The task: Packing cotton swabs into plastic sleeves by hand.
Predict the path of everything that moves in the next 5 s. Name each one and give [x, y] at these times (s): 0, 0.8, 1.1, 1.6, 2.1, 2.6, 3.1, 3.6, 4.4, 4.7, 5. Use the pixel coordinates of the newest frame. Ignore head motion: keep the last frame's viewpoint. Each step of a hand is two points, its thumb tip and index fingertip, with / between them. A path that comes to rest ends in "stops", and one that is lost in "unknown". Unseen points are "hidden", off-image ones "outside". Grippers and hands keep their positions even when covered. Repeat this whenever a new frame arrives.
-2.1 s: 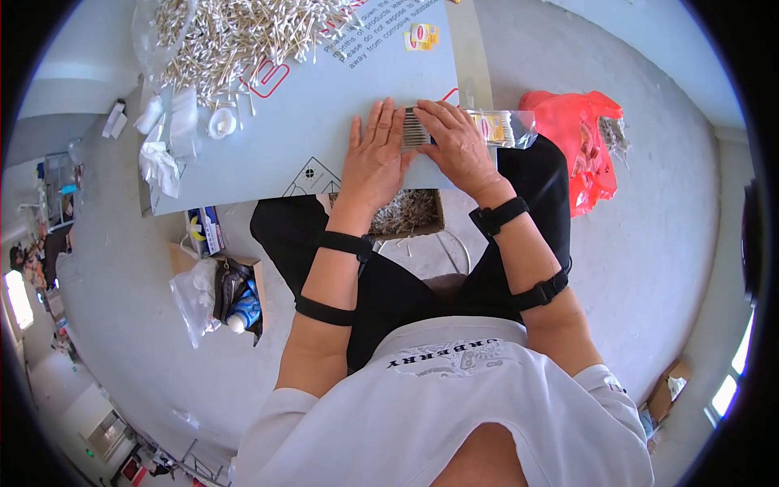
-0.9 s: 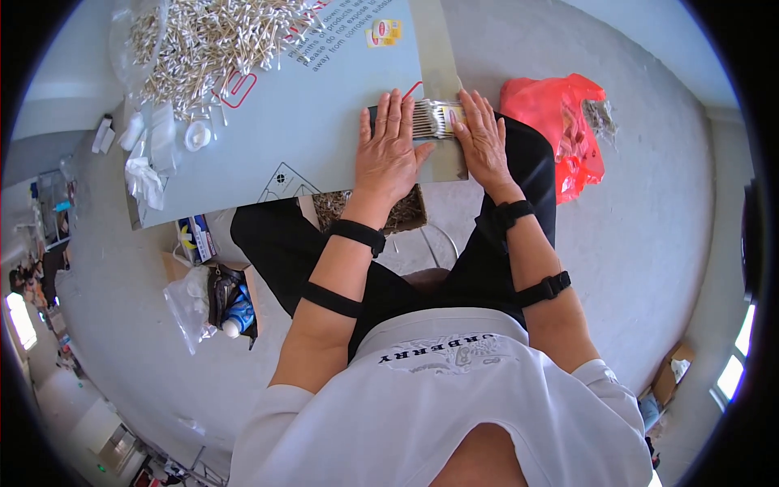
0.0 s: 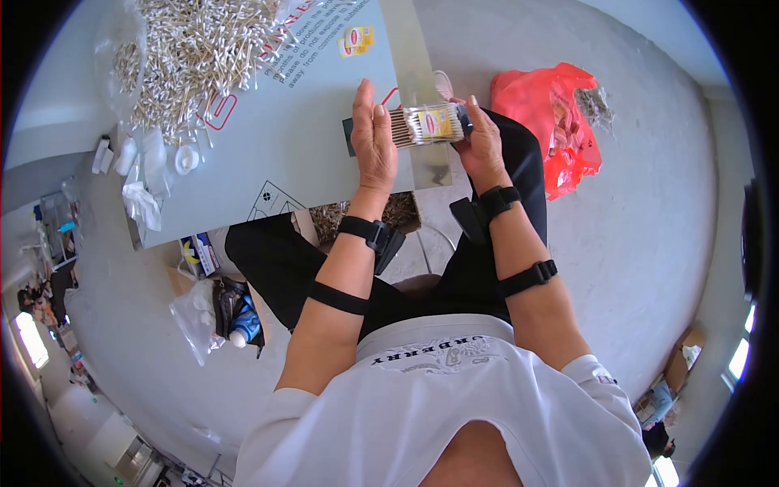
bunch of cotton swabs: [402, 127] [418, 125] [421, 125] [428, 125] [431, 124] [438, 120] [436, 125] [438, 123] hidden hidden hidden
clear plastic sleeve with yellow label: [438, 123] [434, 123] [435, 124] [439, 123] [439, 124] [444, 120] [441, 124] [445, 122] [449, 120] [448, 121] [458, 120]
left hand: [377, 106]/[366, 82] [384, 107]/[379, 84] [394, 112]/[382, 88] [401, 110]/[393, 86] [406, 123]/[394, 99] [414, 120]/[394, 90] [403, 124]/[390, 101] [387, 125]/[383, 107] [408, 111]/[418, 101] [410, 102]/[424, 99] [404, 107]/[410, 102]
right hand: [471, 98]/[455, 99] [450, 119]/[463, 89] [446, 142]/[438, 105] [439, 142]/[431, 106] [438, 143]/[430, 108] [466, 95]/[456, 112] [449, 143]/[441, 104] [443, 143]/[437, 105] [457, 139]/[448, 100] [450, 141]/[443, 98] [495, 117]/[486, 109]

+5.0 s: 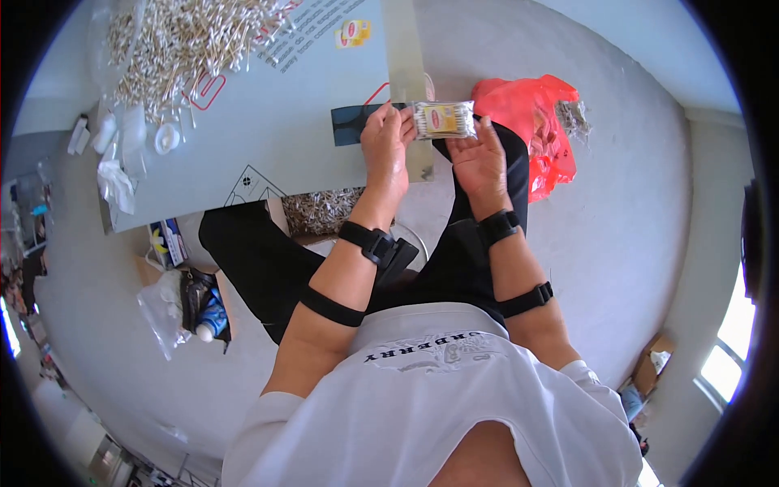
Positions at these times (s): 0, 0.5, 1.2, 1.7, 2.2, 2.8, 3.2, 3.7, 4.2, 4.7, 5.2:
clear plastic sleeve with yellow label: [443, 119] [483, 120] [429, 150] [390, 140] [395, 155] [391, 161] [399, 171] [396, 173] [394, 170] [387, 172] [405, 168]
left hand: [392, 102]/[397, 99] [431, 106]/[436, 97] [417, 147]/[426, 142] [378, 144]/[387, 127] [384, 140]/[383, 139] [378, 167]/[378, 154] [394, 170]/[390, 161] [385, 181]/[382, 171] [373, 169]/[369, 169] [376, 167]/[378, 170] [376, 169]/[379, 169]
right hand: [478, 120]/[470, 112] [487, 103]/[478, 97] [428, 116]/[408, 122] [400, 150]/[400, 124] [404, 140]/[407, 138] [410, 161]/[412, 153] [405, 172]/[410, 166] [412, 174]/[416, 168] [415, 168]/[420, 164] [399, 170]/[401, 166] [430, 164]/[436, 163]

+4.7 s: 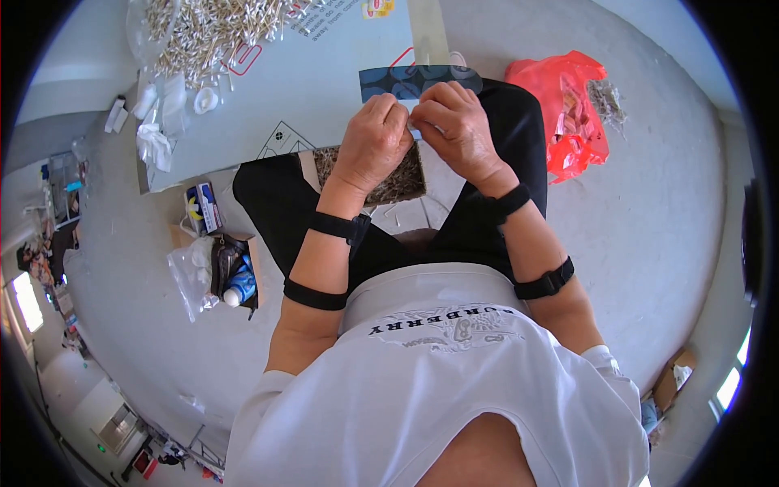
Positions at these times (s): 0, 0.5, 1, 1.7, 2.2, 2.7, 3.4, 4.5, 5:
clear plastic sleeve with yellow label: [411, 124] [428, 121] [421, 108] [417, 112] [415, 114] [414, 108] [421, 101] [407, 89] [407, 87]
left hand: [401, 120]/[402, 121] [402, 123]/[403, 121] [411, 151]/[414, 141] [443, 118]/[430, 101] [399, 98]/[393, 73] [401, 116]/[397, 111] [411, 95]/[410, 92] [402, 87]/[402, 82] [383, 81]/[386, 79]
right hand: [423, 123]/[424, 118] [452, 119]/[458, 116] [443, 108]/[424, 117] [427, 129]/[422, 109] [428, 124]/[419, 117] [434, 108]/[426, 107] [430, 92]/[433, 90] [416, 84]/[417, 81] [421, 79]/[428, 76]

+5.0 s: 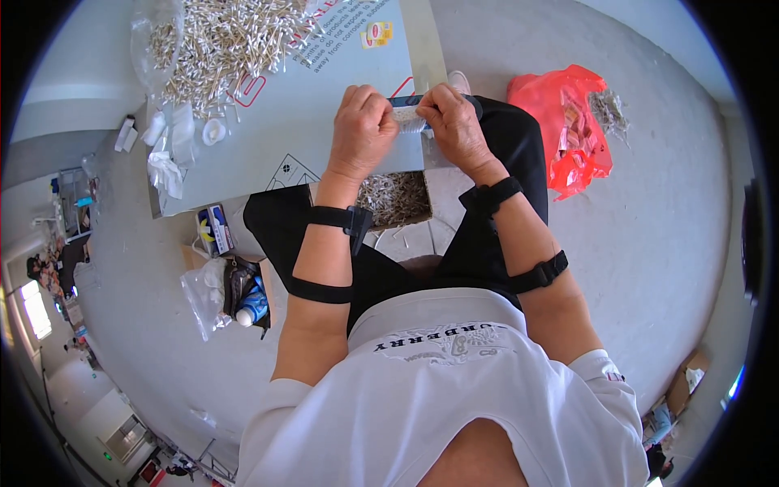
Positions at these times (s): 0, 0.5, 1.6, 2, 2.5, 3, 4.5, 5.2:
clear plastic sleeve with yellow label: [408, 118] [404, 118] [405, 133] [401, 141] [406, 122] [408, 134] [431, 163] [455, 144]
left hand: [384, 114]/[386, 112] [403, 124]/[399, 104] [400, 140]/[390, 130] [402, 148]/[398, 130] [380, 132]/[375, 123] [435, 148]/[417, 124] [466, 185]/[455, 153] [425, 193]/[416, 173]
right hand: [421, 109]/[428, 106] [420, 114]/[424, 107] [423, 139]/[427, 134] [424, 146]/[428, 143] [430, 152]/[434, 147] [417, 168]/[418, 140] [434, 167]/[429, 141] [459, 162]/[444, 160]

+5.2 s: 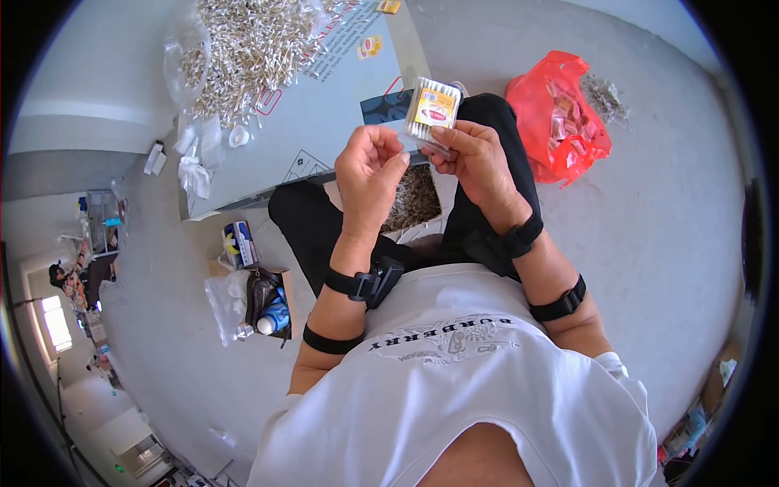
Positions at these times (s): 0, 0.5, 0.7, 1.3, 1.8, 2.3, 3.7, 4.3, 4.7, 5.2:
clear plastic sleeve with yellow label: [432, 113] [414, 141] [415, 154] [438, 172] [582, 106] hidden hidden hidden hidden hidden
clear plastic sleeve: hidden hidden hidden hidden hidden hidden [209, 170] [343, 152] [375, 155] [408, 114]
left hand: [411, 155]/[401, 138] [397, 154]/[385, 156] [399, 157]/[385, 159] [413, 158]/[414, 158] [409, 161]/[411, 158] [382, 165]/[380, 164] [222, 171]/[223, 175] [329, 148]/[331, 151] [244, 143]/[241, 145] [236, 136]/[235, 142]
right hand: [437, 126]/[427, 129] [450, 130]/[440, 126] [436, 150]/[435, 137] [445, 154]/[452, 153] [591, 118]/[593, 117] [576, 139]/[578, 141] [442, 112]/[445, 115] [346, 177]/[344, 173] [387, 150]/[385, 159] [404, 126]/[394, 128]

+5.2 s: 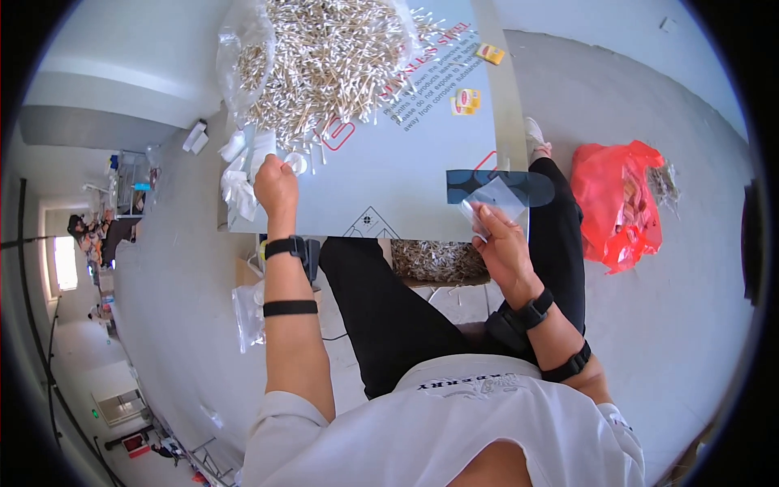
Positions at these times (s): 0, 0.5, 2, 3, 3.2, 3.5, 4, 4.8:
clear plastic sleeve: [494, 205] [513, 223] [579, 210] [575, 198] [568, 199] [545, 189] [534, 179] [534, 179]
left hand: [288, 164]/[286, 170] [475, 211]/[476, 214] [532, 181]/[531, 179] [527, 167]/[529, 164] [532, 161]/[528, 159] [508, 163]/[504, 161] [384, 121]/[367, 103] [345, 105]/[324, 83]
right hand: [483, 209]/[471, 206] [487, 203]/[475, 193] [558, 208]/[550, 216] [532, 190]/[530, 191] [527, 190]/[527, 193] [503, 198]/[508, 208] [517, 213]/[521, 230] [373, 92]/[385, 77]

